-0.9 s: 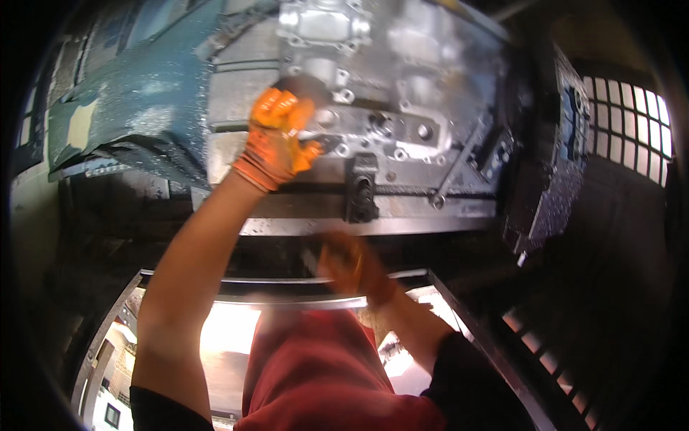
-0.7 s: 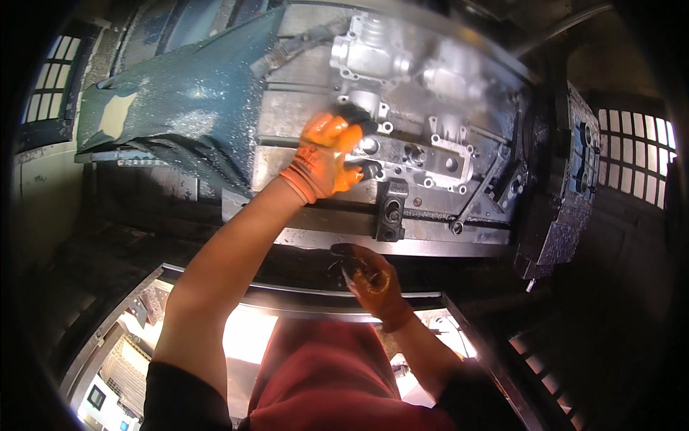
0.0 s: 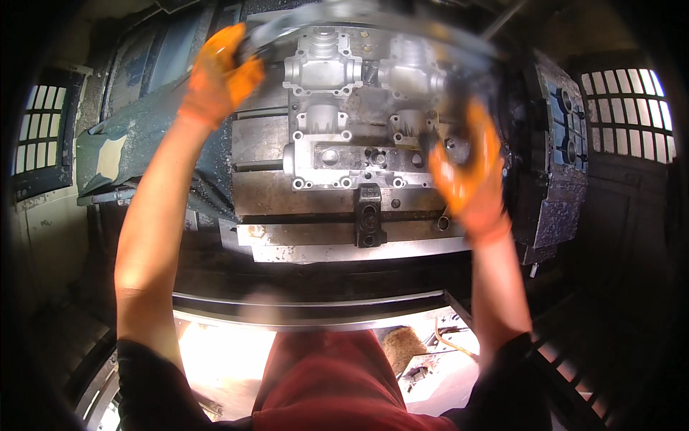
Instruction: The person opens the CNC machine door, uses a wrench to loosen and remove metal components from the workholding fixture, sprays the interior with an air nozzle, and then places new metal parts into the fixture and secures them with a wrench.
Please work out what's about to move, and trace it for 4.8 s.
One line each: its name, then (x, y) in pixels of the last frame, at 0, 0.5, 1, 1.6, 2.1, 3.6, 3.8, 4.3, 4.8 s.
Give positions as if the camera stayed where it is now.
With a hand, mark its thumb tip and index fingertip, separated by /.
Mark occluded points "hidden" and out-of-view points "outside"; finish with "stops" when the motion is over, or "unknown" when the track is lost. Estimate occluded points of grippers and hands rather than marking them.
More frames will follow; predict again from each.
steel combination wrench: (446, 215) (446, 215) (446, 215) (446, 215) (446, 215) (446, 215) (446, 215) (446, 215) (467, 184)
flat steel clamp bar: (448, 116) (378, 77) (371, 87) (371, 74) stops
left hand: (252, 53)/(257, 36) (348, 71)/(349, 48) (313, 82)/(316, 55) (291, 98)/(295, 69) (324, 150)/(315, 123) (330, 160)/(320, 135) (337, 156)/(323, 128) (336, 157)/(323, 121) (332, 149)/(321, 121)
right hand: (430, 151)/(457, 114) (425, 84)/(428, 57) (426, 90)/(427, 68) (460, 120)/(464, 110) (465, 115)/(465, 99) (384, 78)/(390, 80) (393, 100)/(390, 103) (402, 92)/(396, 93) (450, 211)/(465, 218)

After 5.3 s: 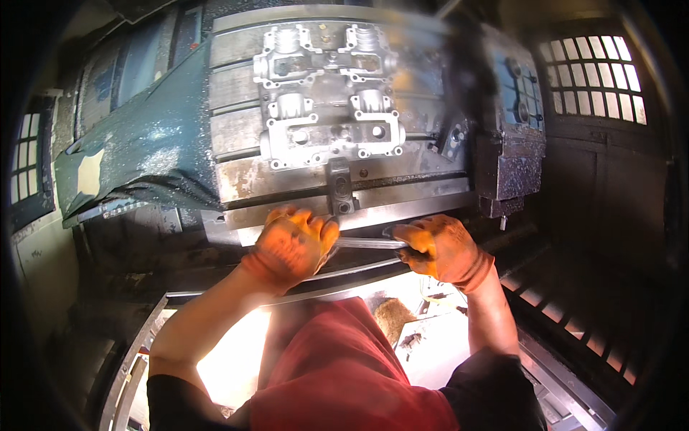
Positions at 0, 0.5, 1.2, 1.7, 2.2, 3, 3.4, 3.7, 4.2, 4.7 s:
steel combination wrench: (368, 244) (401, 182) (389, 166) (362, 188) (396, 155) (390, 71) (381, 86) (390, 84) (378, 51) (390, 72)
left hand: (325, 250)/(325, 230) (307, 189)/(304, 173) (306, 148)/(302, 136) (304, 146)/(300, 134) (309, 142)/(304, 129) (305, 141)/(301, 126) (306, 146)/(298, 127) (306, 140)/(303, 124) (304, 145)/(300, 128) (305, 139)/(303, 122)
right hand: (409, 254)/(400, 235) (410, 182)/(400, 184) (398, 169)/(389, 170) (372, 192)/(359, 188) (405, 157)/(398, 159) (399, 83)/(401, 82) (375, 90)/(386, 93) (390, 93)/(384, 95) (382, 55)/(394, 55) (393, 72)/(399, 77)

